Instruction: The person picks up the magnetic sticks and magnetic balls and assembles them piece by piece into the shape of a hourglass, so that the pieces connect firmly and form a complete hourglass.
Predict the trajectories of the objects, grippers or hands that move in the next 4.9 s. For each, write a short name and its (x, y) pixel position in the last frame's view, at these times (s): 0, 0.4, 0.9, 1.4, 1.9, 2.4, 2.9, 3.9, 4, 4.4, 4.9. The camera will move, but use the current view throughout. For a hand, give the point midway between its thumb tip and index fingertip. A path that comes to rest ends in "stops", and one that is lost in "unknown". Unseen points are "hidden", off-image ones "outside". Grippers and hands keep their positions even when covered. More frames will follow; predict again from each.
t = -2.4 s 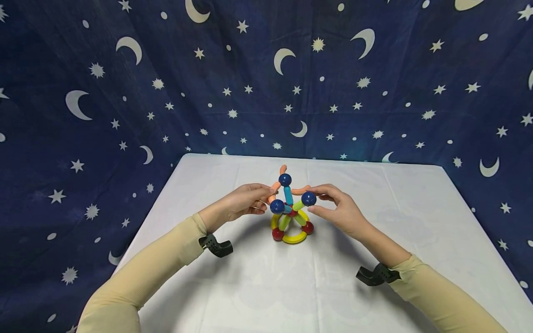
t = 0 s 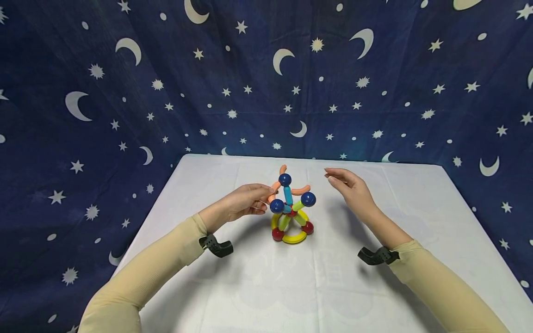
curved peach magnetic stick: (300, 191) (300, 191) (300, 192) (312, 191) (353, 198) (351, 201) (351, 200) (343, 202) (339, 195) (327, 177) (314, 181)
right hand: (329, 175) (319, 188) (307, 189) (316, 194) (358, 199) (355, 203) (354, 198) (343, 202) (339, 197) (326, 176) (312, 180)

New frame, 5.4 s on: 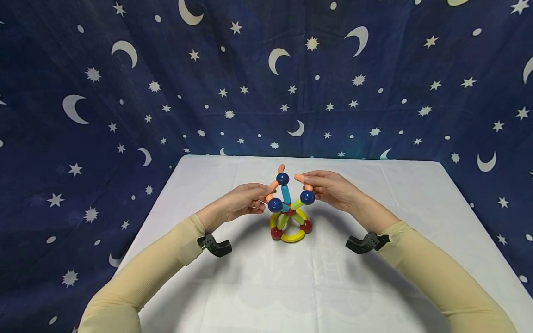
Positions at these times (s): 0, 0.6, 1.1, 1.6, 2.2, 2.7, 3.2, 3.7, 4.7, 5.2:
magnetic stick-and-ball hourglass structure: (290, 211) (290, 211) (289, 211) (290, 211) (290, 211) (285, 207) (273, 203) stops
curved peach magnetic stick: (305, 181) (301, 181) (300, 181) (300, 181) (301, 181) (287, 174) (262, 176) stops
curved peach magnetic stick: (281, 170) (281, 170) (281, 170) (281, 170) (281, 170) (281, 170) (281, 170) (281, 170) (288, 176) (322, 188)
left hand: (275, 192) (275, 192) (276, 184) (286, 178) (286, 179) (272, 180) (255, 191) stops
right hand: (304, 178) (300, 179) (300, 178) (301, 178) (307, 225) (302, 213) (285, 201) (294, 176) (294, 175) (330, 188)

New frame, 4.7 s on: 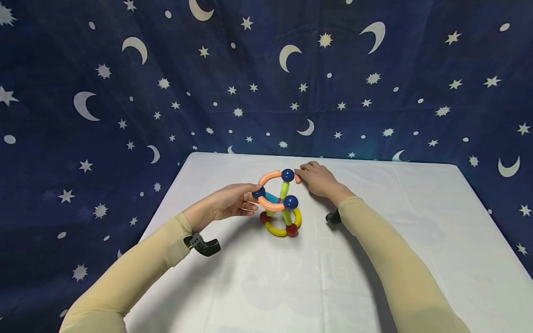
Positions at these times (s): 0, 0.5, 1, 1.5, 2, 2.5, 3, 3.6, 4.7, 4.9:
curved peach magnetic stick: (297, 177) (332, 190) (354, 208) (355, 211) (356, 214) (331, 196) (311, 196) (303, 192) (298, 187) (298, 187)
right hand: (303, 175) (340, 189) (359, 210) (357, 211) (358, 219) (328, 197) (309, 196) (300, 191) (297, 189) (296, 188)

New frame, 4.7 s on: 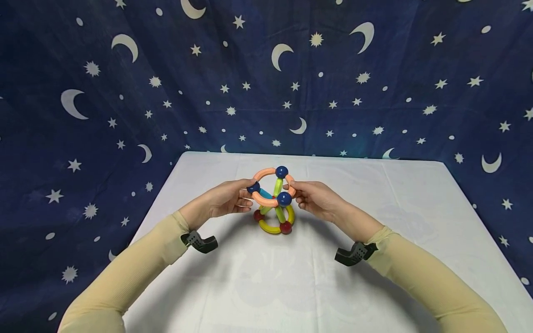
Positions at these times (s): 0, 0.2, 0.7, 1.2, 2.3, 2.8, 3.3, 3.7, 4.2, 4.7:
magnetic stick-and-ball hourglass structure: (274, 201) (273, 201) (274, 200) (274, 200) (282, 198) (311, 192) stops
curved peach magnetic stick: (263, 172) (263, 172) (263, 172) (263, 172) (272, 170) (299, 163) stops
curved peach magnetic stick: (291, 184) (291, 184) (291, 183) (291, 183) (301, 178) (327, 169) stops
left hand: (258, 185) (258, 185) (258, 185) (256, 183) (269, 216) (293, 211) (288, 196) (293, 171) (298, 173) (296, 174)
right hand: (290, 187) (290, 186) (290, 185) (292, 183) (297, 224) (324, 214) (331, 201) (334, 172) stops

